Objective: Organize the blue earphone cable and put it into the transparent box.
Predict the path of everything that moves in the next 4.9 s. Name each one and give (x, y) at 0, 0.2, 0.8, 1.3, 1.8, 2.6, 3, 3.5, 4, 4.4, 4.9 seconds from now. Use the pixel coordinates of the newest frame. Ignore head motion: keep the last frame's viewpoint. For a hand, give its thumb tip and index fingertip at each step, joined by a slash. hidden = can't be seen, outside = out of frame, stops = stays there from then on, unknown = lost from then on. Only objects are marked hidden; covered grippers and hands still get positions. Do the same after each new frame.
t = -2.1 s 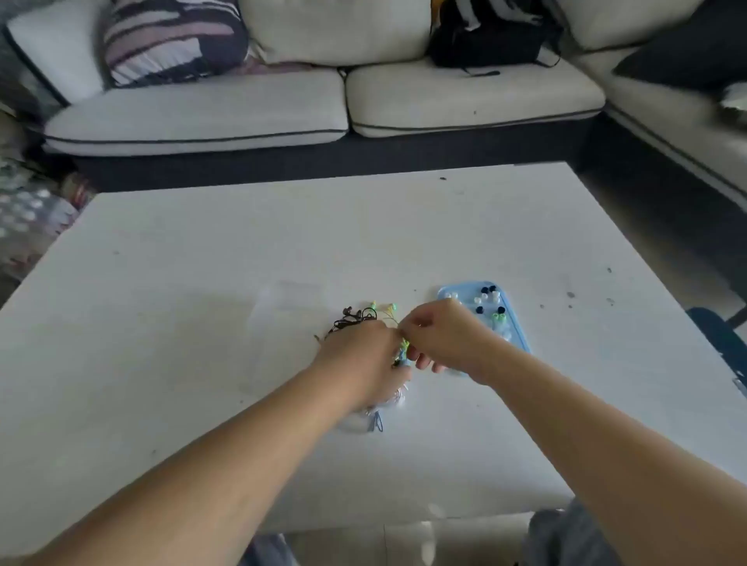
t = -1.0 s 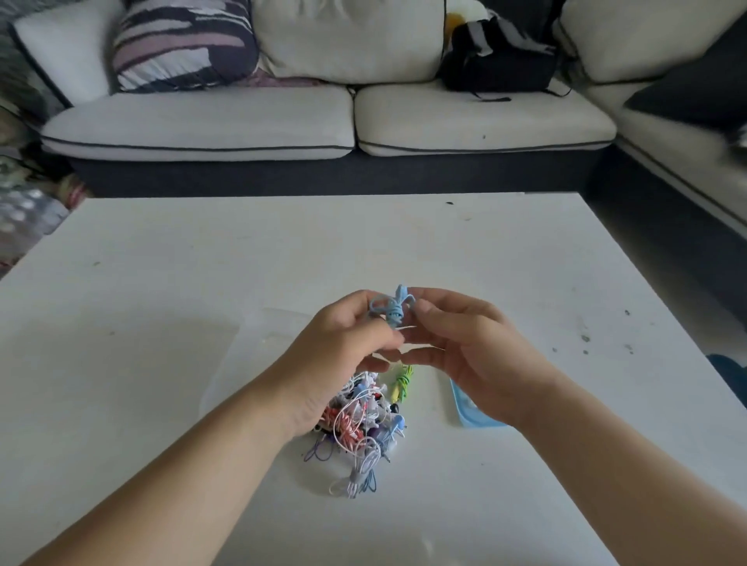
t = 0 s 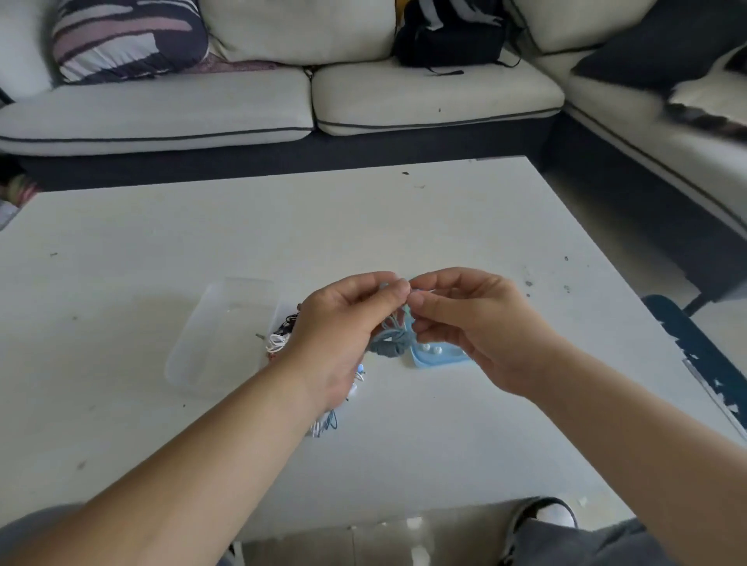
blue earphones: (390, 337) (394, 353) (396, 354) (386, 369) (376, 356) (363, 330) (368, 333) (368, 329) (379, 340) (381, 339) (379, 347)
white silicone ear tip: hidden hidden hidden hidden hidden (388, 275) (385, 276) (394, 276) (404, 287) (404, 284) (395, 295)
white silicone ear tip: hidden hidden hidden hidden (419, 341) (419, 341) (419, 341) (419, 341) (419, 341) (419, 341) (414, 321)
left hand: (403, 287)/(404, 283) (407, 299)/(408, 291) (404, 303)/(404, 301) (399, 314)/(404, 314) (390, 299)/(392, 288) (374, 277)/(376, 265) (374, 281)/(376, 276) (377, 281)/(380, 272) (389, 291)/(395, 281) (391, 298)/(395, 282) (395, 313)/(394, 292)
right hand: (413, 306)/(412, 295) (449, 314)/(438, 306) (407, 324)/(407, 322) (442, 350)/(442, 357) (417, 310)/(414, 302) (395, 285)/(389, 289) (390, 286)/(386, 291) (402, 277)/(393, 279) (412, 287)/(398, 299) (413, 288)/(400, 303) (433, 337)/(431, 343)

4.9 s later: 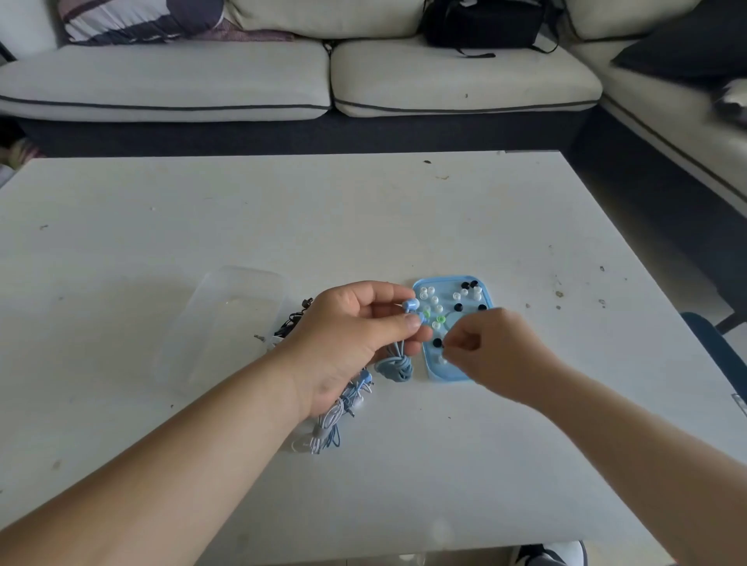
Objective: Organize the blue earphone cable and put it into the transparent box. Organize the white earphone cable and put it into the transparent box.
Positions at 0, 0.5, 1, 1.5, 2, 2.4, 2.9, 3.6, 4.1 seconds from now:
blue earphones: (394, 363) (391, 360) (393, 340) (394, 336) (396, 329) (391, 330) (358, 341) (231, 346) (225, 323)
white earphones: hidden hidden hidden hidden hidden hidden hidden (294, 342) (321, 336)
white silicone ear tip: (417, 303) (410, 300) (410, 275) (408, 272) (400, 268) (401, 266) hidden hidden hidden
white silicone ear tip: (437, 336) (432, 313) (428, 290) (423, 287) (415, 283) (419, 280) hidden hidden hidden
left hand: (416, 325)/(415, 300) (412, 317)/(409, 296) (408, 297)/(401, 269) (404, 291)/(400, 265) (398, 288)/(395, 261) (398, 284)/(394, 263) (371, 282)/(370, 275) (226, 308)/(235, 293) (294, 336)/(309, 325)
right hand: (452, 350)/(450, 357) (449, 344)/(446, 353) (434, 297)/(423, 302) (429, 300)/(422, 302) (423, 297)/(405, 299) (433, 288)/(424, 290) (389, 286)/(381, 302) (290, 385)/(312, 313) (319, 377)/(341, 328)

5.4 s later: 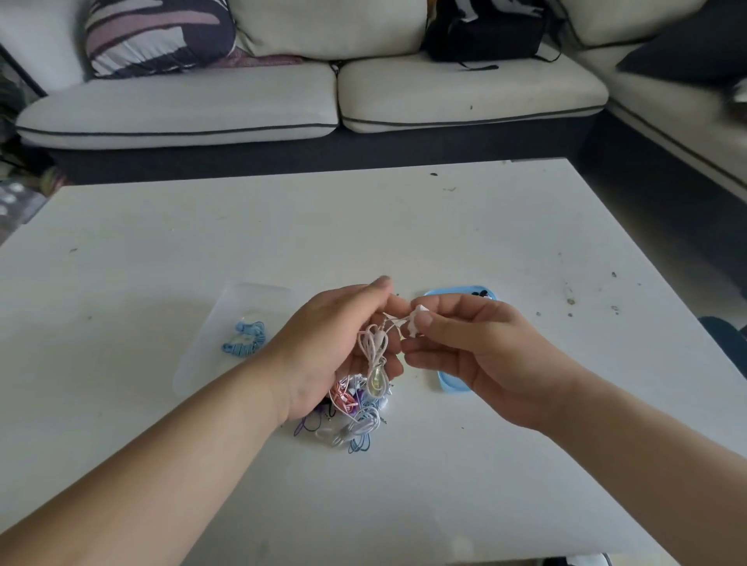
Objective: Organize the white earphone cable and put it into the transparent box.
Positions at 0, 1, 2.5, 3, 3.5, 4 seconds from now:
white earphones: (376, 350) (390, 355) (442, 406) (442, 427) (445, 419) (430, 388)
left hand: (391, 293)/(408, 317) (408, 319)/(408, 311) (463, 353)/(463, 348) (464, 374)/(464, 369) (465, 369)/(462, 362) (444, 332)/(444, 322)
right hand: (420, 323)/(407, 321) (426, 328)/(418, 332) (524, 365)/(518, 371) (562, 369)/(534, 362) (517, 371)/(514, 373) (490, 336)/(487, 323)

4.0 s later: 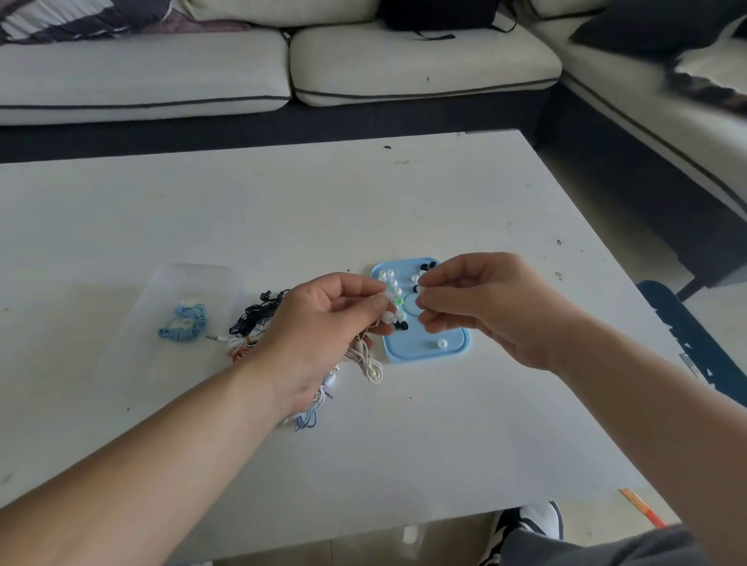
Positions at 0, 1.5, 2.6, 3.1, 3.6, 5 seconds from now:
white earphones: (368, 358) (357, 359) (354, 350) (365, 346) (379, 356) (352, 334)
white silicone ear tip: (442, 343) (442, 343) (442, 343) (442, 343) hidden (377, 291)
left hand: (383, 302)/(383, 292) (375, 308)/(384, 300) (369, 298)/(371, 293) (382, 301)/(386, 291) (388, 325)/(386, 305) (364, 297)/(360, 274)
right hand: (428, 304)/(426, 291) (403, 313)/(390, 305) (400, 296)/(393, 285) (410, 298)/(406, 298) (456, 343)/(452, 351) (385, 301)/(377, 299)

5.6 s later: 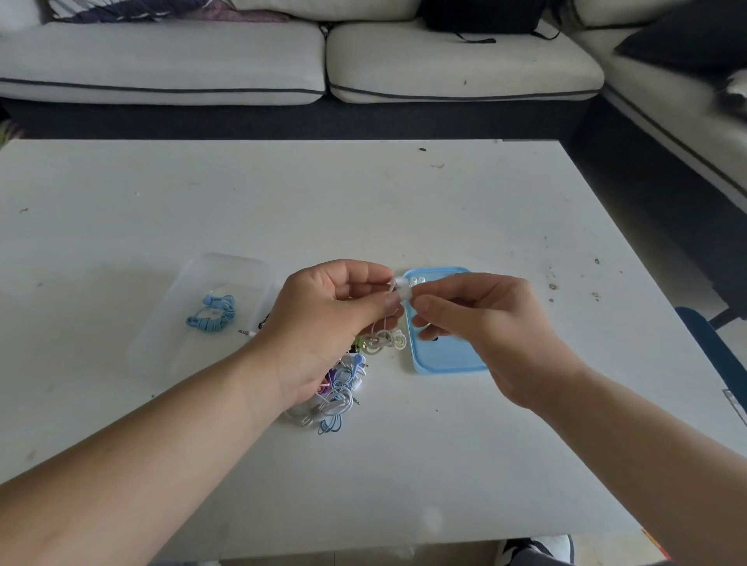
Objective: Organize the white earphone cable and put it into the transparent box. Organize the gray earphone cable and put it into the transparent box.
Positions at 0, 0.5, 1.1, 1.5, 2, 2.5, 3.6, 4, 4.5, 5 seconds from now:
white earphones: (383, 336) (382, 327) (195, 301) (225, 363) hidden hidden hidden (219, 358) stops
gray earphones: (329, 408) (329, 408) (329, 408) (329, 408) (329, 408) (357, 359) (367, 384) (346, 395) (354, 408) (351, 420)
pile of colored earphones: (336, 379) (336, 379) (336, 379) (336, 379) (322, 352) (326, 329) (300, 327) stops
left hand: (404, 299)/(390, 276) (389, 293)/(392, 270) (200, 262)/(202, 250) (203, 314)/(218, 309) (280, 324)/(285, 319) (284, 304)/(312, 296) (367, 410)/(355, 395) (361, 330)/(356, 332) (380, 324)/(393, 312) (419, 367)/(416, 368)
right hand: (424, 308)/(419, 301) (418, 297)/(407, 301) (257, 318)/(244, 321) (326, 291)/(308, 292) (310, 398)/(344, 365) (351, 344)/(366, 344) (381, 268)/(370, 268) (388, 281)/(373, 281) (394, 324)/(374, 341) (435, 378)/(429, 406)

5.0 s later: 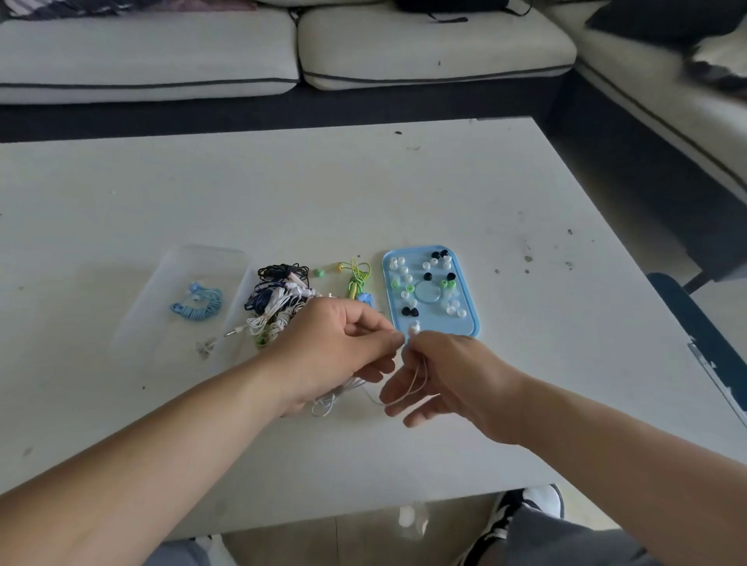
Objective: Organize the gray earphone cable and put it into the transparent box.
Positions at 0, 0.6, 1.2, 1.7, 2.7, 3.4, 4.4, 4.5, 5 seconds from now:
gray earphones: (337, 396) (351, 404) (354, 405) (355, 405) (351, 399) (347, 399) (350, 391) stops
left hand: (398, 339)/(395, 341) (389, 323)/(387, 315) (387, 313)/(395, 306) (395, 321)/(395, 312) (385, 294)/(386, 286) (383, 285)/(381, 282) (380, 282)/(380, 276) stops
right hand: (414, 349)/(409, 375) (400, 332)/(390, 371) (386, 352)/(394, 388) (477, 311)/(472, 324) (411, 292)/(401, 295) (406, 291)/(399, 294) (403, 284)/(398, 290) (403, 285)/(396, 290) (394, 282)/(389, 291)

